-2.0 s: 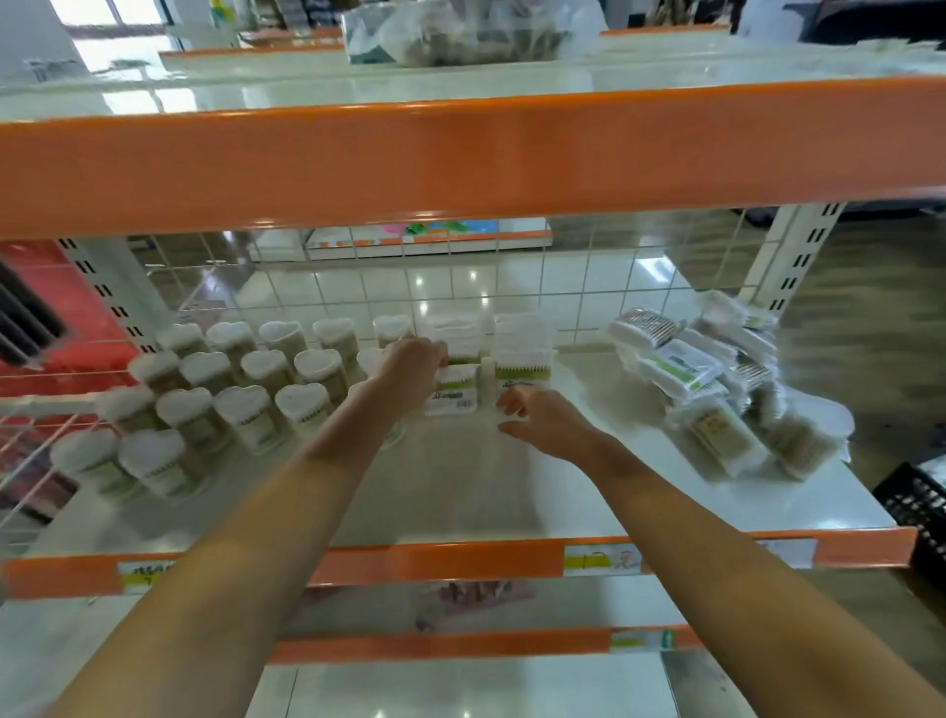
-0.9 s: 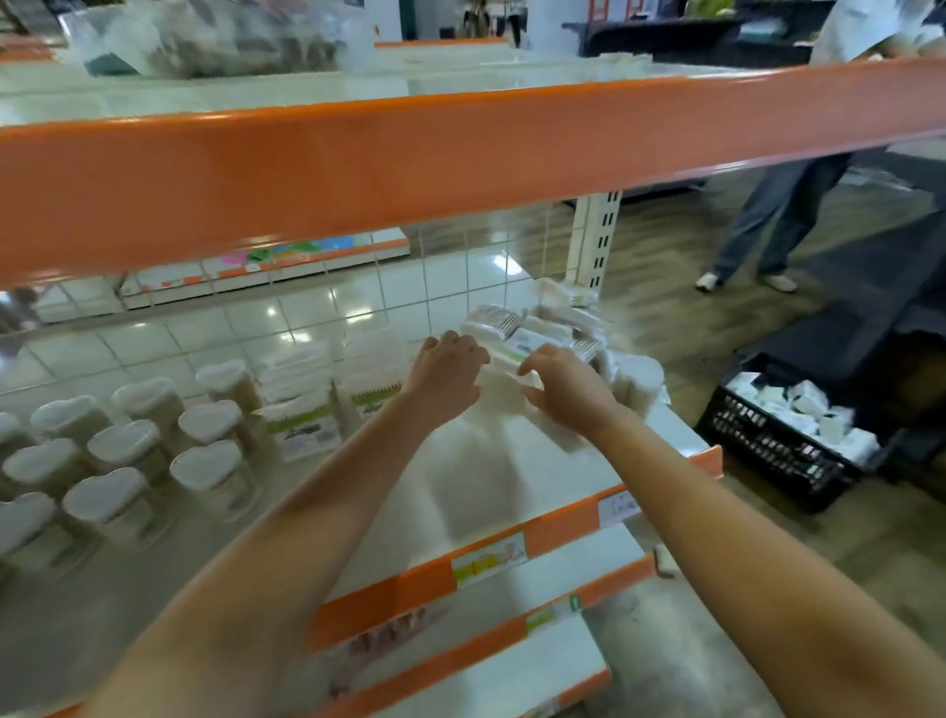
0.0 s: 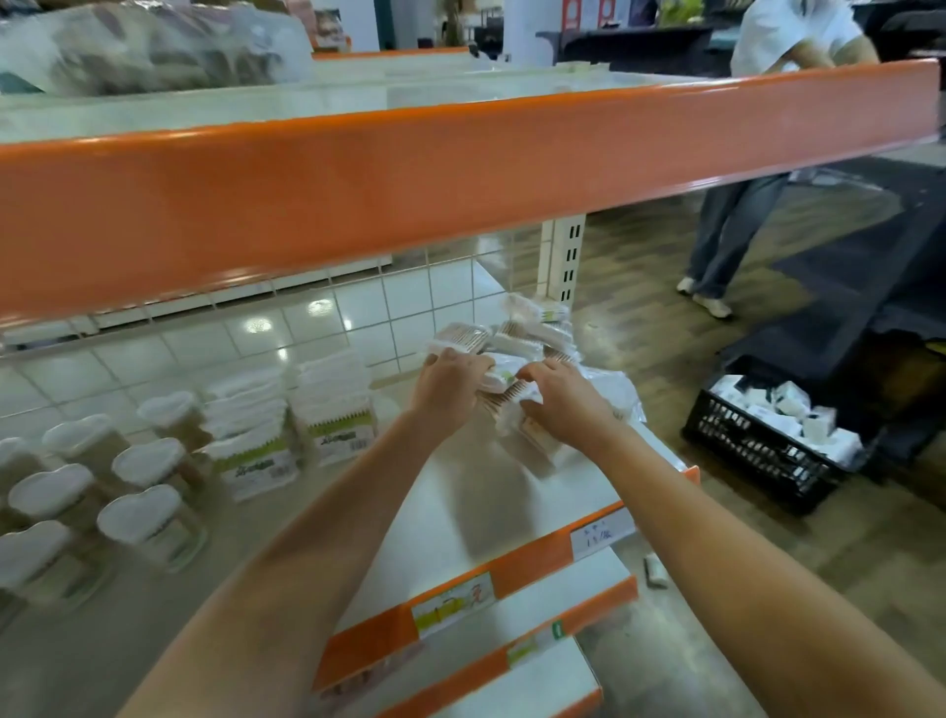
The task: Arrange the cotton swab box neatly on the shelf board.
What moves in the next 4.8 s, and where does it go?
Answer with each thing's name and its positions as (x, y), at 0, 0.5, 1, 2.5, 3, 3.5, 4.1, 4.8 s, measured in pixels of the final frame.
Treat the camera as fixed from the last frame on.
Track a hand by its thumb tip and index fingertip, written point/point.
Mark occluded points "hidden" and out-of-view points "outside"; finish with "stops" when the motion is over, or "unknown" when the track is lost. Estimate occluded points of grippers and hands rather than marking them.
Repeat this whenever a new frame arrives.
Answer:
cotton swab packet with green label: (500, 373) (478, 375) (473, 427) (437, 422) (408, 387) (411, 382) (402, 369) (406, 366)
cotton swab packet with green label: (461, 339) (461, 339) (461, 339) (461, 339) (461, 339) (461, 339) (453, 361) (449, 360)
left hand: (470, 377)/(487, 348) (463, 382)/(462, 356) (456, 415)/(449, 396) (430, 409)/(438, 385) (402, 372)/(402, 360) (403, 359)/(399, 352) (387, 346)/(383, 339) (389, 343)/(384, 330)
right hand: (523, 398)/(519, 370) (516, 403)/(514, 373) (495, 440)/(493, 440) (460, 443)/(452, 438) (454, 401)/(447, 384) (454, 369)/(438, 361) (462, 343)/(452, 337) (463, 341)/(462, 332)

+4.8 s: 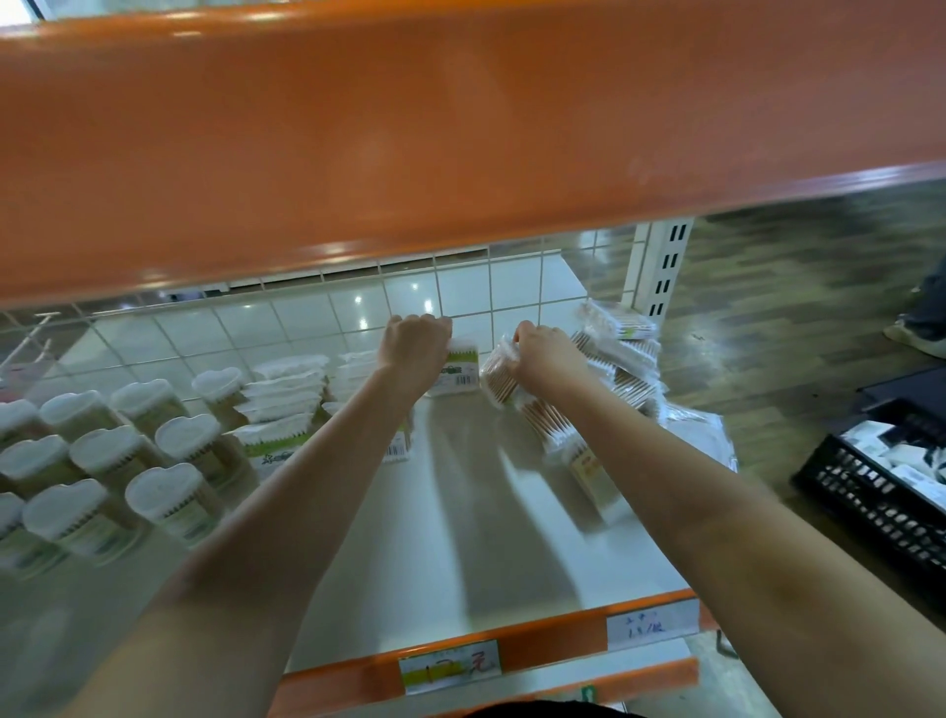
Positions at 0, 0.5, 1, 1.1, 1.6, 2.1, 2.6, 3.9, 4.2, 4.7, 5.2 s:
cotton swab packet with green label: (501, 372) (508, 354) (496, 341) (494, 355) (480, 449) (466, 516) (512, 633) (456, 691) (460, 674) (422, 681) (456, 625)
left hand: (440, 343)/(438, 328) (444, 341)/(441, 327) (435, 320)/(439, 307) (430, 325)/(438, 316) (441, 412)/(457, 413) (433, 522)/(448, 518) (471, 647)/(491, 634) outside/(455, 647) (383, 661)/(405, 611) (371, 615)/(385, 588) (396, 628)/(375, 594)
right hand: (522, 351)/(523, 339) (505, 321)/(525, 313) (523, 312)/(527, 307) (521, 328)/(523, 321) (507, 417)/(502, 403) (502, 468)/(497, 452) (550, 618)/(528, 591) (453, 683)/(429, 662) (507, 655)/(464, 638) (474, 694)/(448, 700) (499, 638)/(471, 631)

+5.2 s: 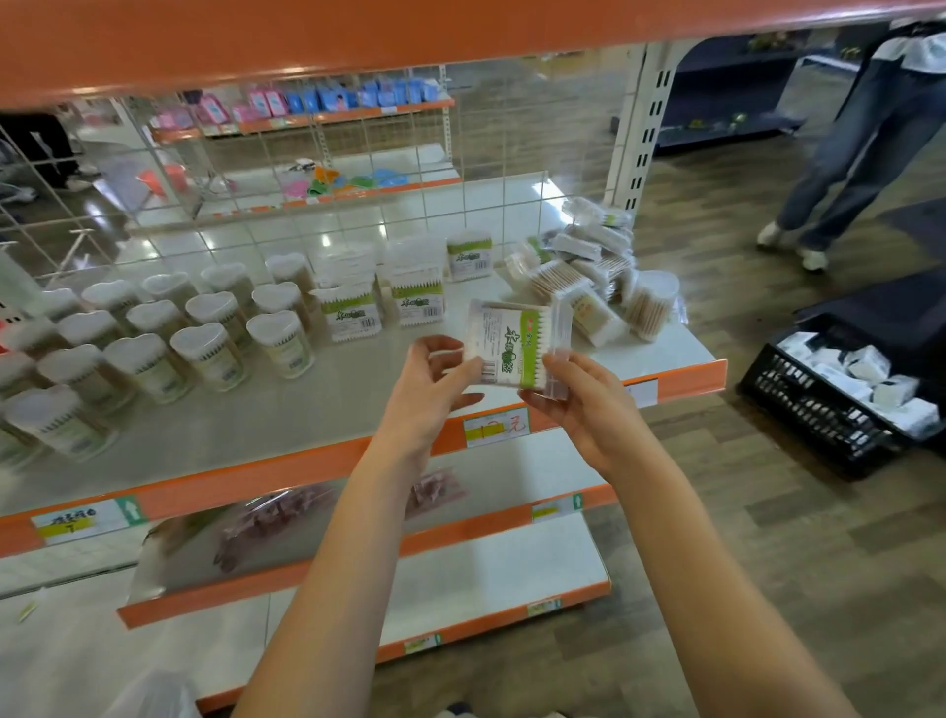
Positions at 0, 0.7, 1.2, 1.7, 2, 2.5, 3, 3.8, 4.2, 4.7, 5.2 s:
cotton swab packet with green label: (519, 346) (504, 374) (518, 371) (518, 340) (498, 321) (486, 274) (474, 264) stops
left hand: (480, 357)/(463, 344) (499, 325)/(502, 319) (512, 332)/(510, 323) (517, 322)/(509, 308) (497, 297)/(489, 295) (479, 248)/(471, 250) (459, 237)/(458, 232) (530, 236)/(528, 219) (578, 267)/(576, 254) (605, 300)/(601, 288) (589, 307)/(581, 300)
right hand: (543, 356)/(525, 356) (538, 357)/(535, 346) (537, 380)/(533, 370) (538, 348)/(537, 340) (531, 329)/(528, 317) (527, 286)/(515, 281) (525, 285)/(514, 280) (561, 265)/(555, 256) (631, 278)/(628, 260) (642, 299)/(643, 273) (659, 286)/(675, 263)

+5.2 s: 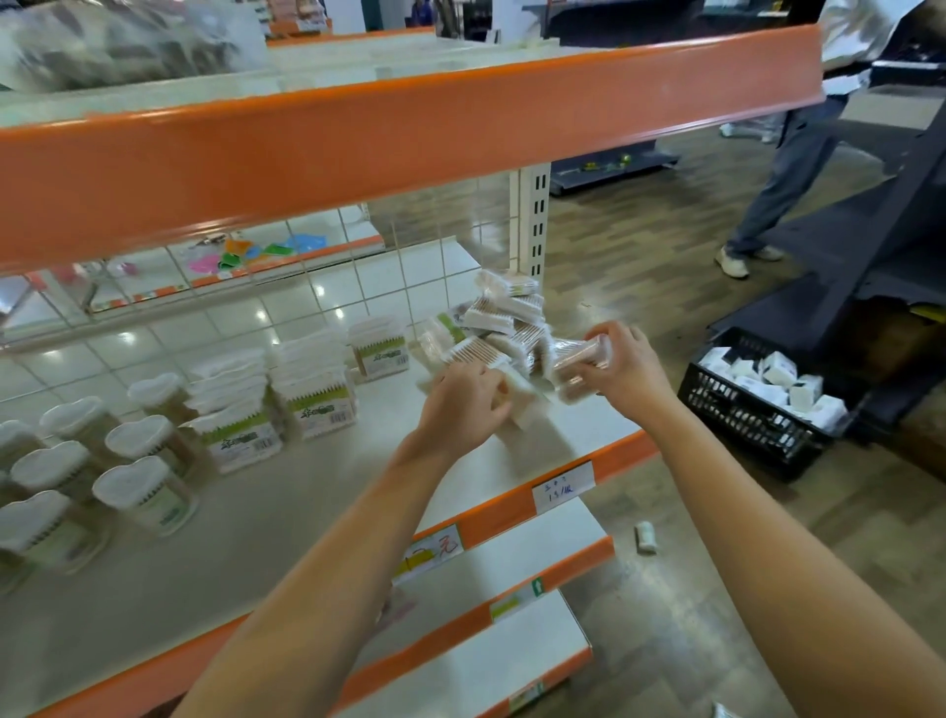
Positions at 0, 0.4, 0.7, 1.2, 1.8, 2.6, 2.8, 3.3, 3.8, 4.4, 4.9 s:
heart-shaped cotton swab tub: (578, 367) (571, 394) (558, 447) (545, 516) (498, 558) (455, 566) (460, 553) (375, 558) (221, 592) outside outside
left hand: (508, 395)/(500, 386) (505, 432)/(496, 420) (491, 486)/(484, 476) (514, 537)/(509, 515) (464, 541)/(457, 519) (467, 519)/(438, 501) (455, 535)/(446, 488) (389, 536)/(360, 488) (240, 570)/(199, 519) (29, 664)/(0, 598) outside
right hand: (575, 364)/(586, 336) (563, 389)/(576, 361) (550, 435)/(564, 411) (543, 508)/(563, 481) (507, 552)/(514, 529) (472, 582)/(467, 561) (486, 559)/(466, 557) (432, 527)/(426, 516) (328, 562)/(321, 521) (107, 656)/(122, 604) outside/(39, 623)

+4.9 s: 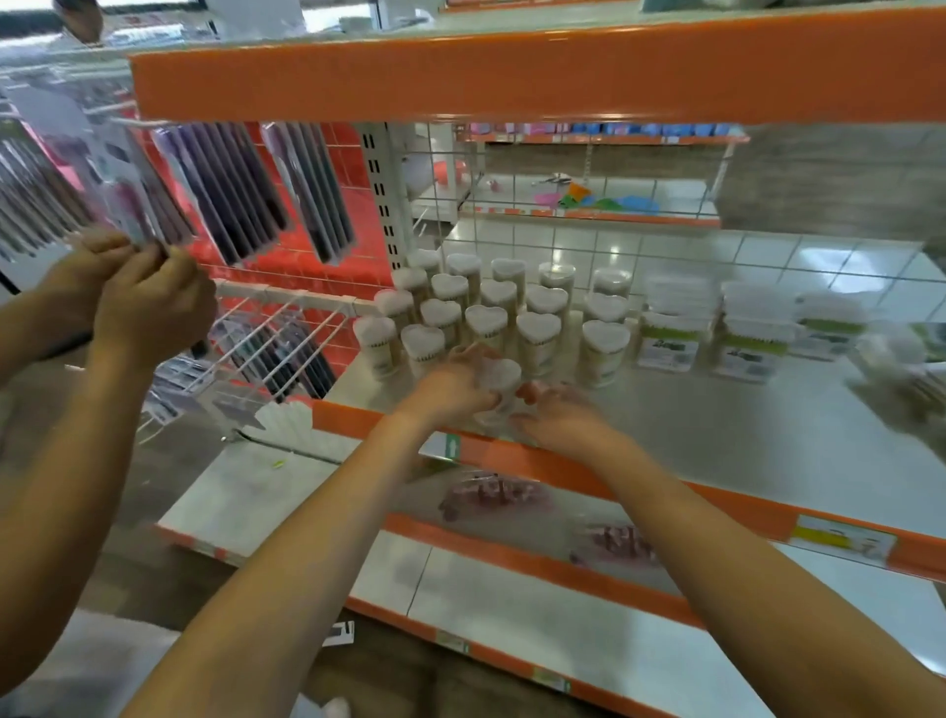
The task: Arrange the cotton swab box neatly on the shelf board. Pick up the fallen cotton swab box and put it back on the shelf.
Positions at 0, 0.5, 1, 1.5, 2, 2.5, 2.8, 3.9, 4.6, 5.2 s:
heart-shaped cotton swab tub: (498, 391) (476, 371) (474, 364) (472, 365) (471, 367) hidden hidden hidden hidden hidden
left hand: (499, 396)/(495, 354) (488, 376)/(470, 332) (483, 364)/(472, 324) (534, 363)/(534, 330) (736, 425)/(747, 393) outside outside outside outside outside
right hand: (509, 410)/(519, 393) (466, 388)/(499, 366) (467, 381)/(499, 369) (559, 395)/(567, 381) (763, 443)/(775, 414) outside outside outside outside outside

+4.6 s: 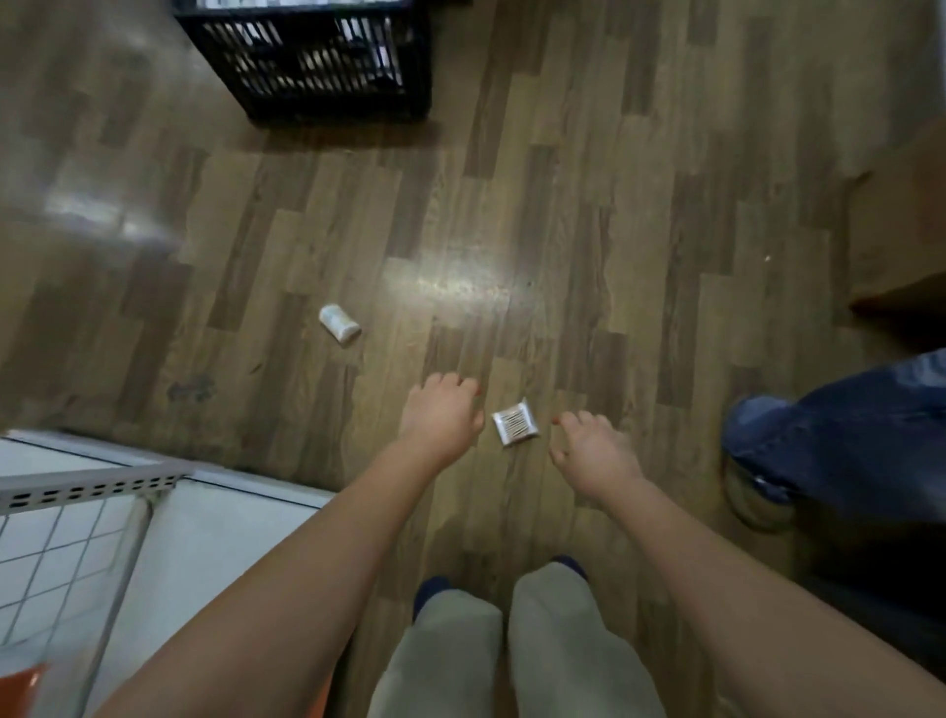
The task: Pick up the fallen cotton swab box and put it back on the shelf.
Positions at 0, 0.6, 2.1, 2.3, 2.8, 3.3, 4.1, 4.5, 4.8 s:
clear zip bag of cotton swabs: (514, 423) (514, 423) (509, 419) (506, 412) (500, 411) (495, 416) hidden hidden hidden
left hand: (482, 405)/(474, 383) (507, 415)/(502, 399) (506, 423)/(506, 422) (502, 419)/(502, 417) (495, 416)/(495, 412) (485, 433)/(491, 422) unknown
right hand: (548, 439)/(555, 414) (532, 434)/(536, 420) (535, 422)/(543, 407) (535, 420)/(542, 407) (531, 424)/(541, 407) (552, 430)/(560, 404) (944, 314)/(877, 198) unknown

